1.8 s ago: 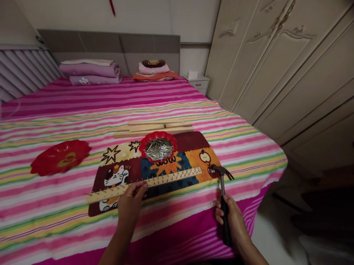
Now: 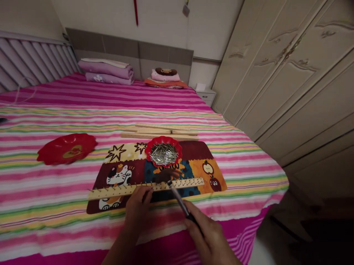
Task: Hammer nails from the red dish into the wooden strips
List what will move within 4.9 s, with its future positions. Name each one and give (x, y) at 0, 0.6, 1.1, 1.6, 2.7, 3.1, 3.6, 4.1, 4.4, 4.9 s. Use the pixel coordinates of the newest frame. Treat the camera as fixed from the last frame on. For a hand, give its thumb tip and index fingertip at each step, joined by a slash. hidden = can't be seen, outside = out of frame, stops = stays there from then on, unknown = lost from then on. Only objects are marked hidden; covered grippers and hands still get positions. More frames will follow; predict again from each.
claw hammer with black grip: (181, 202) (228, 208) stops
small steel nail: hidden hidden hidden hidden hidden (157, 150) (146, 172) (139, 187) (145, 187) (146, 188)
left hand: (150, 190)/(151, 191) (149, 165)/(149, 164) (155, 154)/(152, 156) (156, 154)/(154, 157) (157, 155)/(156, 158) (158, 151)/(157, 152) (145, 174)/(144, 169) (143, 189)/(139, 187) (145, 188)/(143, 188) (146, 189)/(145, 190)
right hand: (189, 220)/(183, 199) (227, 211)/(225, 209) (227, 210)/(225, 208) (228, 210)/(225, 208) (228, 210)/(225, 208) (229, 210)/(225, 209) (227, 211)/(225, 212) stops

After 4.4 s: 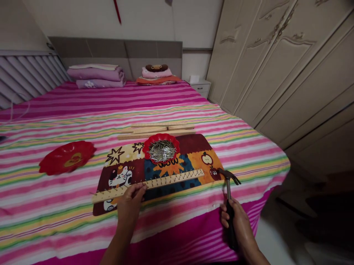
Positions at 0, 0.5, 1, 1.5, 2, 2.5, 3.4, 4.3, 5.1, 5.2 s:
claw hammer with black grip: (229, 197) (229, 197) (188, 199) (163, 199) (189, 191) (226, 194) stops
left hand: (146, 186)/(144, 186) (147, 186)/(146, 187) (147, 187)/(148, 189) (146, 188)/(148, 191) (147, 188)/(148, 189) (146, 166)/(147, 165) (155, 148)/(154, 150) (138, 186)/(136, 183) (141, 187)/(141, 185) (142, 187)/(142, 186)
right hand: (227, 198)/(228, 200) (228, 199)/(227, 199) (196, 215)/(188, 197) (173, 215)/(163, 197) (196, 206)/(191, 189) (226, 194)/(225, 194) stops

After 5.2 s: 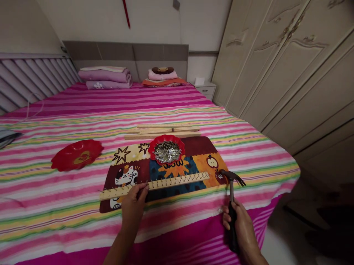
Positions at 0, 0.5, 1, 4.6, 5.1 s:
claw hammer with black grip: (232, 199) (179, 200) (164, 200) hidden (228, 223)
small steel nail: hidden hidden hidden (172, 164) (181, 182)
left hand: (147, 187)/(147, 186) (147, 189)/(148, 189) (147, 190)/(149, 190) (169, 167)/(170, 164) (183, 187)/(179, 183)
right hand: (231, 201)/(230, 200) (187, 216)/(179, 199) (173, 216)/(164, 196) unknown

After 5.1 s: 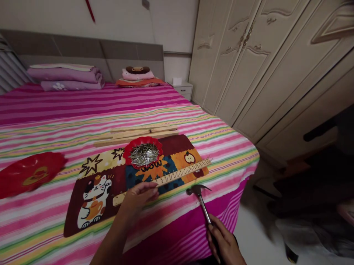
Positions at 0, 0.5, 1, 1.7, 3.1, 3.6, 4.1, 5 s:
claw hammer with black grip: (206, 213) (206, 214) (206, 214) (179, 198) hidden hidden hidden (199, 220)
small steel nail: hidden hidden hidden hidden hidden hidden (143, 166) (150, 191)
left hand: (159, 189)/(157, 185) (156, 185)/(155, 183) (156, 184)/(156, 182) (157, 186)/(159, 186) (140, 162)/(142, 162) (141, 158)/(143, 161) (144, 170)/(141, 168) (152, 196)/(149, 191)
right hand: (210, 222)/(206, 216) (210, 222)/(206, 216) (210, 223)/(206, 216) (188, 214)/(180, 195) unknown

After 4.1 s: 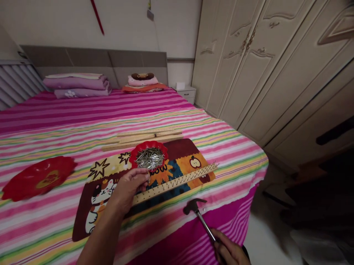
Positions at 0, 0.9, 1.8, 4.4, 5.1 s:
small steel nail: (149, 171) (156, 196) (156, 189) hidden hidden
left hand: (150, 175)/(147, 172) (158, 201)/(155, 196) (157, 191)/(156, 190) (145, 166)/(146, 168) (143, 171)/(142, 171)

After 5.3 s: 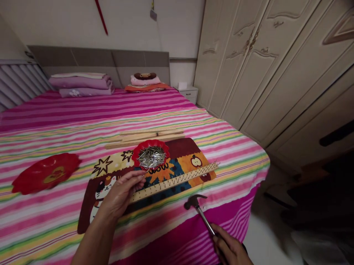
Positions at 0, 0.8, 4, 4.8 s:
small steel nail: (145, 174) (153, 188) hidden hidden
small steel nail: hidden hidden (142, 162) (149, 189)
left hand: (144, 176)/(144, 172) (153, 190)/(153, 187) (146, 163)/(142, 161) (149, 192)/(148, 190)

